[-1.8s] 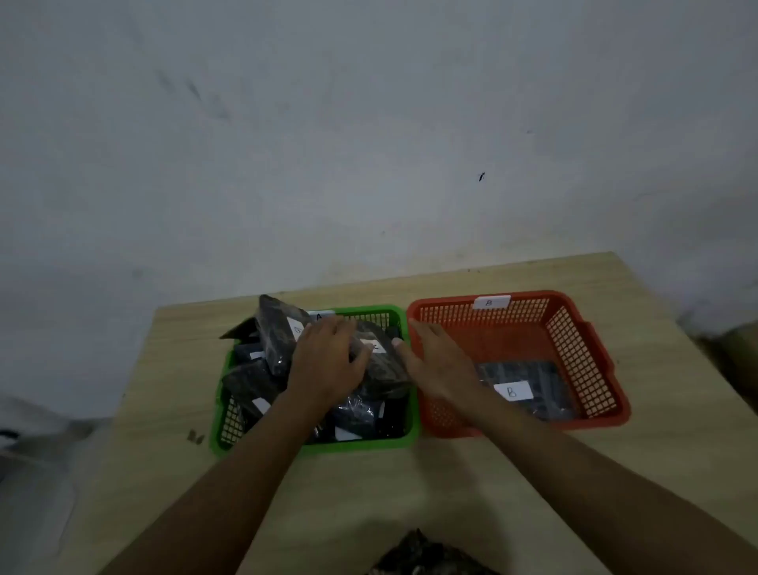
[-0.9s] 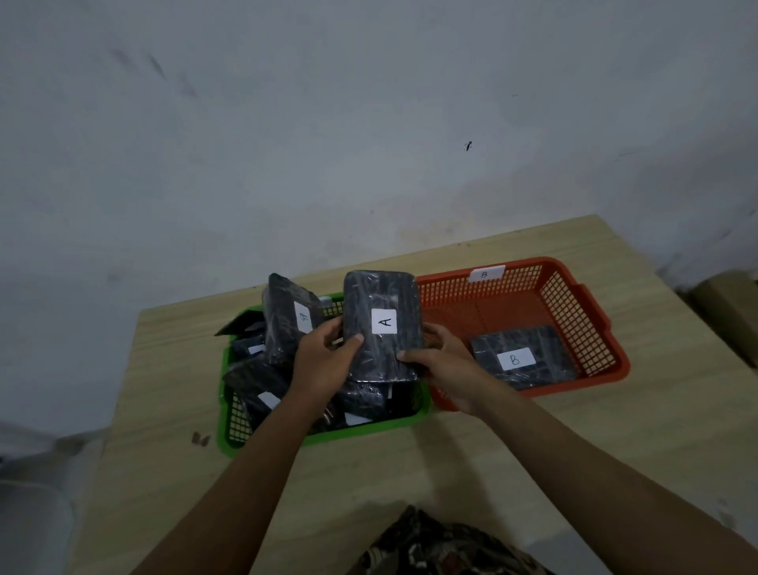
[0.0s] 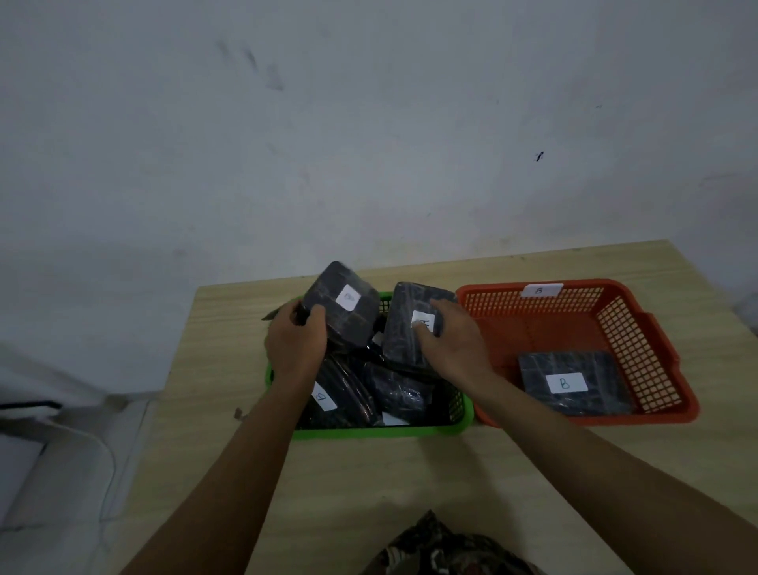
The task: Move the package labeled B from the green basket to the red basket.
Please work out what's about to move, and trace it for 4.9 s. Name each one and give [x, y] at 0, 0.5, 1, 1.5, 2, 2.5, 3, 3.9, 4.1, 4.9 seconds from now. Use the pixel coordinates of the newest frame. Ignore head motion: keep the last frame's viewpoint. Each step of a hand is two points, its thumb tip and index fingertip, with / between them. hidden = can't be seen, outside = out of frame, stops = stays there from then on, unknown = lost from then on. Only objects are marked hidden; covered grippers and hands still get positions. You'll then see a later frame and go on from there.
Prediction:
rounded black package labeled B: [343, 302] [378, 268] [548, 344] [573, 311] [570, 323] [576, 325] stops
flat black package labeled B: [572, 383] [572, 383] [572, 383] [572, 383] [572, 383] [577, 385] [597, 385] stops
large glossy black package labeled B: [335, 394] [335, 394] [335, 394] [335, 394] [335, 394] [335, 394] [335, 394] [329, 381] [328, 385] [326, 298]
left hand: [315, 306]/[322, 307] [346, 296]/[344, 293] [506, 301]/[494, 292] [534, 303]/[522, 299] [541, 317]/[531, 314] [553, 342]/[516, 343] [565, 370]/[553, 369] [360, 377]/[339, 355] [306, 392]/[288, 369] [276, 326]/[279, 319]
right hand: [415, 320]/[425, 304] [403, 283]/[421, 263] [572, 312]/[551, 291] [652, 307]/[661, 299] [651, 312]/[622, 319] [652, 311]/[624, 323] [651, 310]/[624, 323] [430, 351]/[418, 322] [372, 357]/[362, 325] [375, 291]/[371, 273]

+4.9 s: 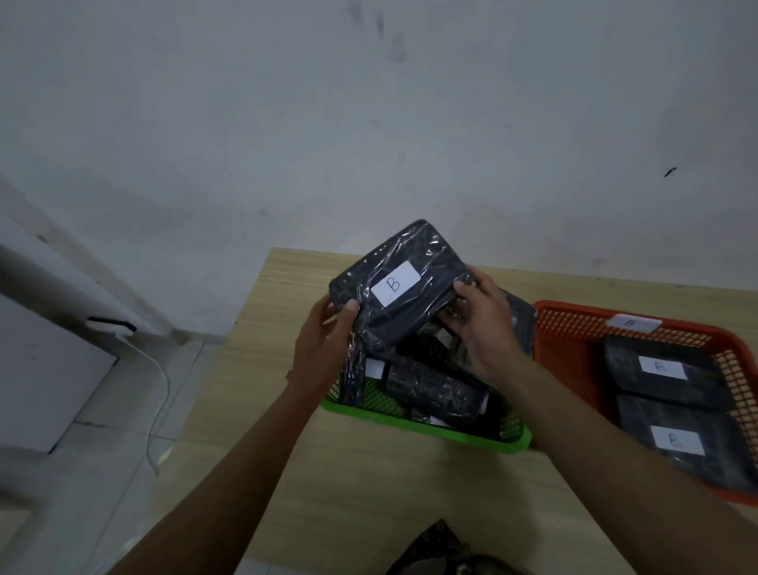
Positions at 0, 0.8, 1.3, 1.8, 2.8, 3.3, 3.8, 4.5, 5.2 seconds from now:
large black package labeled A: [512, 320] [512, 320] [512, 320] [512, 320] [492, 335] [421, 346] [372, 354] [358, 350] [358, 350]
large glossy black package labeled B: [400, 285] [657, 326] [591, 384] [576, 392] stops
small black package labeled A: hidden hidden hidden hidden hidden hidden [447, 347] [469, 338] [442, 335]
left hand: [353, 303]/[354, 296] [601, 358]/[588, 339] [556, 429]/[520, 404] [549, 417]/[535, 409] [465, 347]/[437, 331] [389, 349]/[382, 348] [367, 344]/[346, 313] [466, 327]/[446, 301] [443, 334]/[433, 301]
right hand: [454, 288]/[453, 269] [714, 342]/[731, 330] [633, 371]/[635, 351] [603, 398]/[613, 356] [507, 344]/[513, 344] [444, 357]/[465, 330] [451, 362]/[460, 350] [480, 360]/[492, 325] [463, 373]/[474, 372]

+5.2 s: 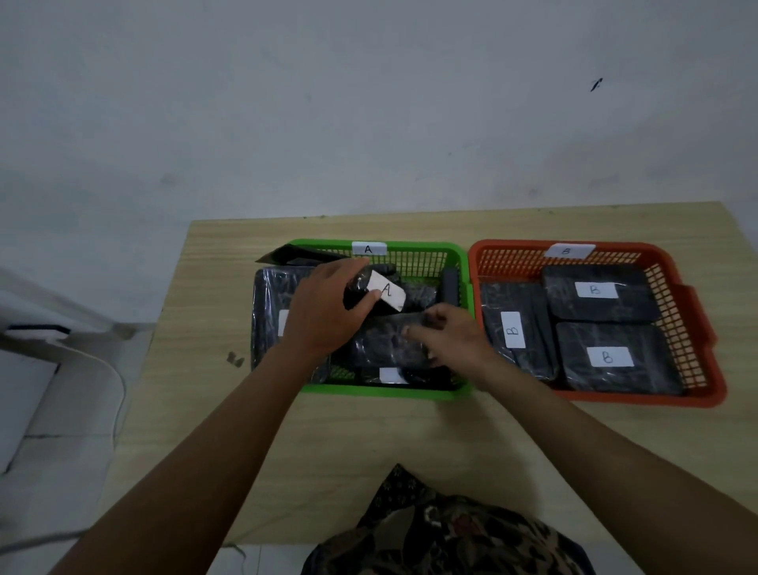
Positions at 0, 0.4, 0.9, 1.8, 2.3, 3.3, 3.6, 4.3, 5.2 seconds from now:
narrow glossy black package labeled B: [388, 340] [416, 292] [429, 288] [516, 321] [514, 325] [523, 338] stops
long matte black package labeled B: [450, 288] [450, 288] [450, 288] [450, 288] [448, 302] [458, 317] [480, 342] [564, 293] [555, 337]
left hand: [375, 291]/[362, 256] [402, 308]/[402, 278] [411, 290]/[414, 292] [494, 300]/[490, 301] [467, 290]/[458, 288] [419, 308]/[443, 305] [448, 313]/[451, 316] [537, 285]/[520, 273] [527, 322]/[524, 293]
right hand: [402, 328]/[414, 324] [455, 256]/[444, 283] [448, 273]/[446, 253] [521, 308]/[530, 293] [510, 324]/[530, 295] [455, 286]/[450, 256] [470, 304]/[473, 282] [580, 297]/[581, 282] [562, 334]/[564, 313]

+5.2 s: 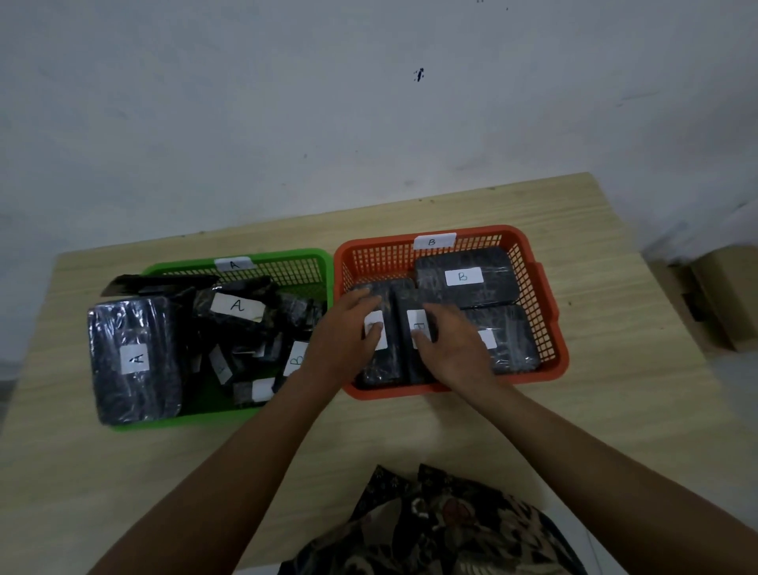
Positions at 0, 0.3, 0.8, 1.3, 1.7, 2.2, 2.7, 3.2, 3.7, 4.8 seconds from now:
small rounded black package labeled B: [297, 358] [297, 358] [292, 370] [300, 366] [286, 330] [349, 291] [434, 289] [397, 262] [381, 269] [379, 273]
left hand: [378, 322]/[376, 292] [294, 347]/[290, 321] [260, 388]/[257, 385] [267, 385]/[267, 379] [255, 331]/[269, 320] [309, 278]/[331, 288] [357, 308]/[323, 289] [342, 290]/[341, 293] [343, 288]/[335, 279] [344, 296]/[340, 289]
right hand: [413, 328]/[418, 306] [323, 331]/[324, 306] [300, 364]/[274, 349] [303, 373]/[283, 357] [291, 340]/[281, 316] [360, 285]/[366, 264] [439, 282]/[451, 267] [404, 252]/[417, 239] [390, 257]/[406, 257] [398, 252]/[406, 253]

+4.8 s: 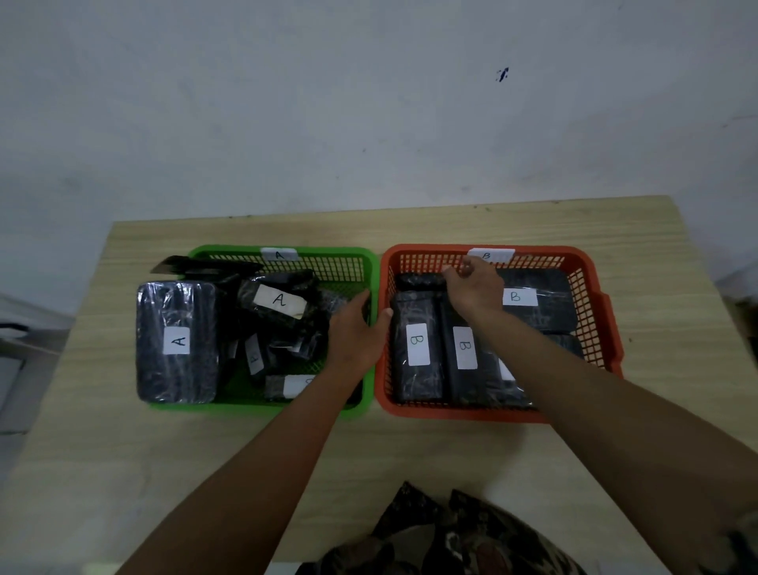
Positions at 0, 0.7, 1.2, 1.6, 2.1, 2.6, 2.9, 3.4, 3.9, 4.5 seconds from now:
small rounded black package labeled B: [424, 282] [431, 273] [505, 280] [500, 277] stops
thin black package labeled B: [296, 387] [296, 387] [296, 387] [296, 387] [296, 387] [295, 388] [297, 391] [352, 305] [503, 321] [574, 307]
left hand: [388, 304]/[383, 295] [390, 288]/[386, 282] [470, 261]/[466, 233] [459, 249]/[451, 247] [366, 300]/[364, 279] [285, 382]/[287, 369] [284, 373]/[290, 357] [323, 346]/[326, 330] [469, 337]/[461, 317] [568, 297]/[560, 297]
right hand: [448, 263]/[456, 264] [440, 275]/[454, 257] [521, 285]/[536, 267] [507, 281]/[520, 263] [401, 308]/[402, 291] [306, 386]/[318, 381] [313, 390]/[320, 384] [346, 317]/[356, 300] [504, 317]/[512, 296] [621, 314]/[593, 318]

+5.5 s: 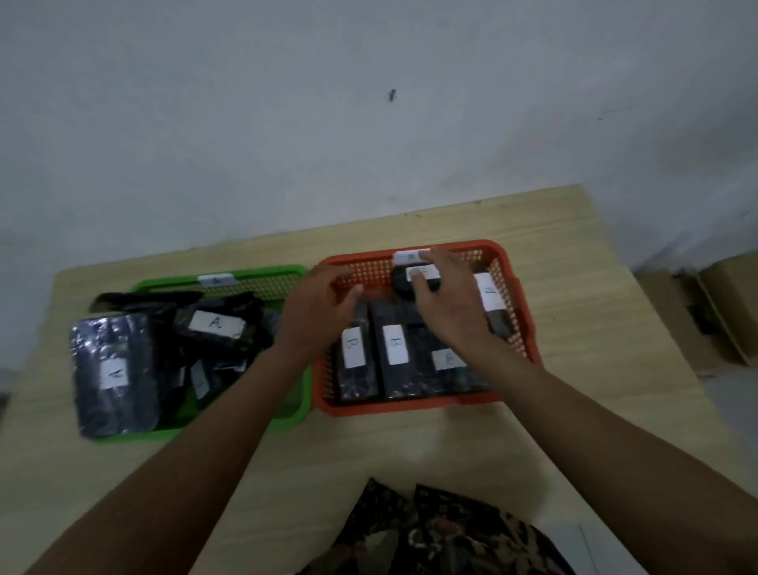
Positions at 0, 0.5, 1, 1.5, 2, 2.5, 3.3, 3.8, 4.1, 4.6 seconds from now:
small black package labeled A: [216, 325] [221, 324] [221, 345] [219, 405] stops
small plastic-wrapped package labeled B: [276, 319] [273, 316] [279, 323] [275, 303] [323, 332] [382, 308] [436, 355] stops
left hand: [359, 288]/[351, 274] [214, 340]/[213, 312] [220, 363]/[220, 325] [224, 306]/[219, 289] [298, 304]/[301, 305] [367, 303]/[360, 294] [404, 345]/[391, 299] [391, 341]/[379, 298] [286, 339]/[281, 310] [230, 386]/[223, 382]
right hand: [416, 272]/[421, 255] [255, 322]/[256, 314] [269, 339]/[264, 314] [289, 287]/[277, 301] [312, 338]/[321, 334] [389, 310]/[401, 299] [436, 347]/[448, 319] [427, 336]/[437, 315] [323, 319]/[323, 306] [241, 353]/[245, 345]

